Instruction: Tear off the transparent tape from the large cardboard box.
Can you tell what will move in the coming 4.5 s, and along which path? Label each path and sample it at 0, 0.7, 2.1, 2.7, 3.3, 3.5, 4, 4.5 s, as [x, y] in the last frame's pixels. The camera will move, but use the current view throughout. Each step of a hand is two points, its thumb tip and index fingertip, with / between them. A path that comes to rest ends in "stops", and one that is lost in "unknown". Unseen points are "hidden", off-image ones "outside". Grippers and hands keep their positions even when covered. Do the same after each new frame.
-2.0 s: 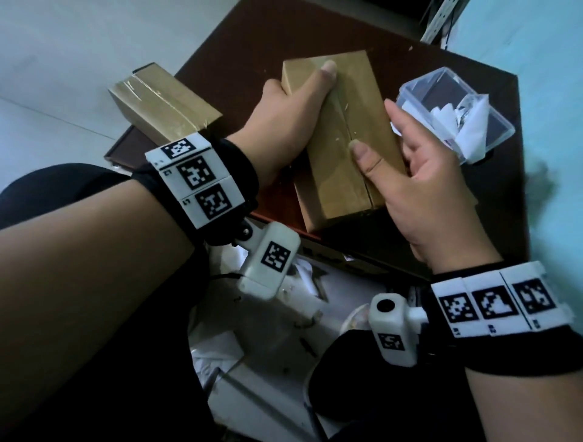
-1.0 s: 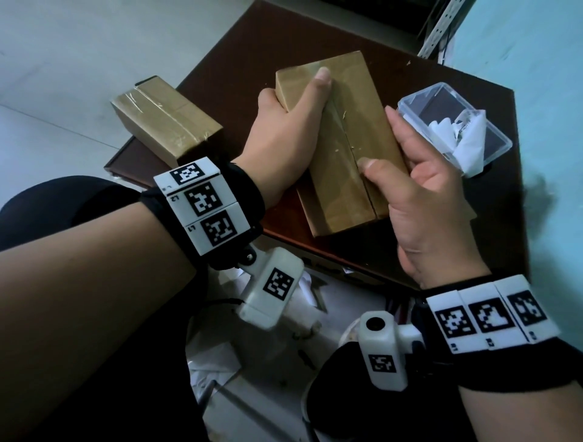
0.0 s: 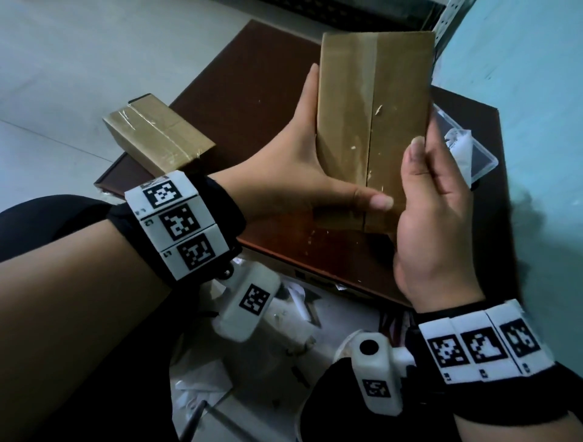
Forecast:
left hand: [379, 187]/[319, 81] [370, 191]/[343, 88] [355, 130]/[351, 82] [357, 133]/[337, 89] [351, 132]/[338, 91] [349, 129]/[338, 88] [347, 130]/[339, 89] [347, 132]/[342, 91]
right hand: [416, 136]/[420, 106] [438, 134]/[434, 100] [411, 135]/[430, 105] [411, 144]/[431, 110] [410, 146]/[434, 108] [410, 145]/[438, 108] stops

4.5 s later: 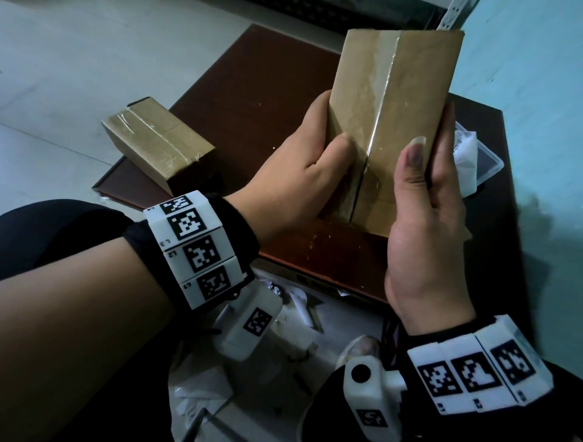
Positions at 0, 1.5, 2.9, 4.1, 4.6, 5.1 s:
large brown cardboard box: [384, 130] [390, 126] [397, 125] [402, 126] [395, 132] [391, 135]
left hand: [349, 133]/[344, 91] [368, 162]/[369, 101] [349, 136]/[366, 98] [371, 173]/[376, 98] [369, 164]/[365, 102] [368, 151]/[365, 108]
right hand: [416, 147]/[446, 108] [430, 147]/[459, 103] [427, 143]/[465, 105] unknown

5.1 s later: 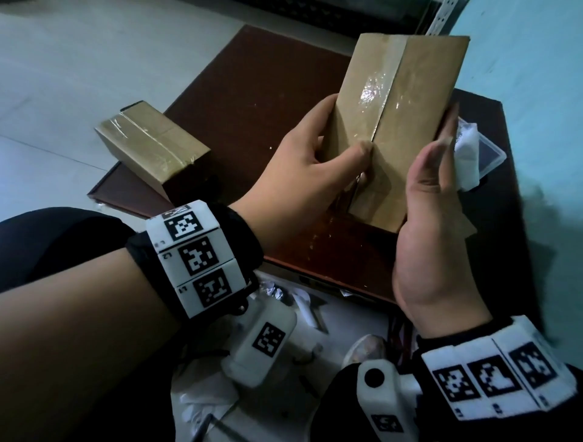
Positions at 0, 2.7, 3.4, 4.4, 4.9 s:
large brown cardboard box: [389, 129] [434, 101] [437, 99] [426, 119] [418, 119]
left hand: [365, 146]/[362, 102] [382, 164]/[383, 146] [368, 155]/[377, 153] [381, 167]/[381, 172] [372, 164]/[376, 171]
right hand: [447, 136]/[444, 105] [411, 158]/[473, 115] [413, 155]/[472, 116] [426, 151]/[460, 117] [418, 153]/[449, 118]

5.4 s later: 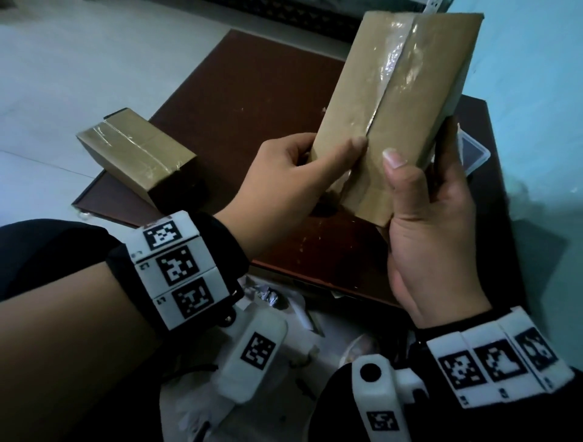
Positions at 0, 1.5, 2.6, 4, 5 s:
large brown cardboard box: [396, 116] [368, 129] [379, 137] [372, 129] [371, 136]
left hand: [358, 147]/[348, 167] [344, 131]/[310, 170] [355, 155]/[330, 174] [380, 210]/[362, 127] [348, 154]/[334, 138]
right hand: [385, 159]/[431, 120] [366, 152]/[415, 115] [390, 152]/[419, 124] [394, 151]/[389, 136] [393, 159]/[394, 136]

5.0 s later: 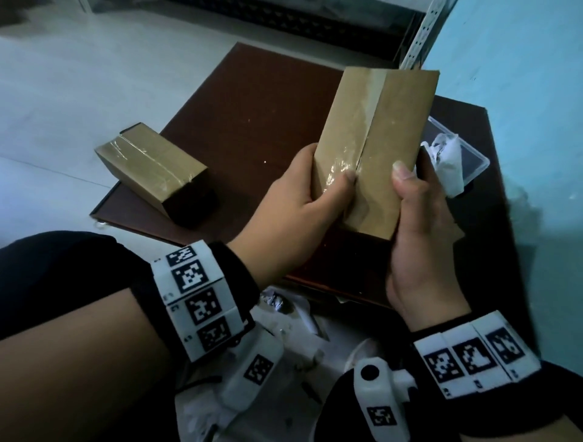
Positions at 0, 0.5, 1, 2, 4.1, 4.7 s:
large brown cardboard box: [373, 150] [347, 149] [324, 158] [336, 145] [347, 161] [350, 162]
left hand: [352, 169]/[339, 152] [335, 122]/[344, 152] [326, 124]/[305, 155] [338, 102]/[302, 152] [336, 125]/[319, 161] [340, 132]/[300, 164]
right hand: [395, 173]/[395, 149] [379, 177]/[368, 155] [350, 186]/[372, 157] [366, 160]/[381, 143] [356, 166]/[389, 159] [363, 154]/[398, 160]

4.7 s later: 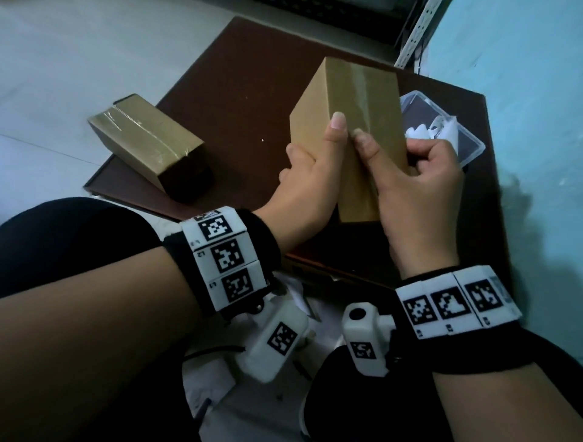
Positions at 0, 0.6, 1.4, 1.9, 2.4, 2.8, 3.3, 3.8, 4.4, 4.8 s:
large brown cardboard box: [349, 139] [355, 133] [334, 137] [336, 145] [339, 130] [337, 119] [337, 134] [334, 125] [331, 124] [347, 132]
left hand: [340, 104]/[298, 142] [345, 90]/[317, 127] [320, 97]/[296, 135] [320, 111]/[286, 149] [336, 80]/[299, 133] [330, 73]/[289, 119] [333, 100]/[291, 135] [326, 93]/[285, 124] [319, 82]/[292, 125] [339, 101]/[319, 133]
right hand: [362, 128]/[395, 138] [398, 121]/[393, 129] [365, 143]/[388, 131] [364, 149]/[385, 140] [365, 159]/[390, 135] [360, 165]/[382, 127] [366, 161]/[387, 139] [358, 164]/[379, 135] [357, 174]/[379, 133] [367, 143]/[395, 133]

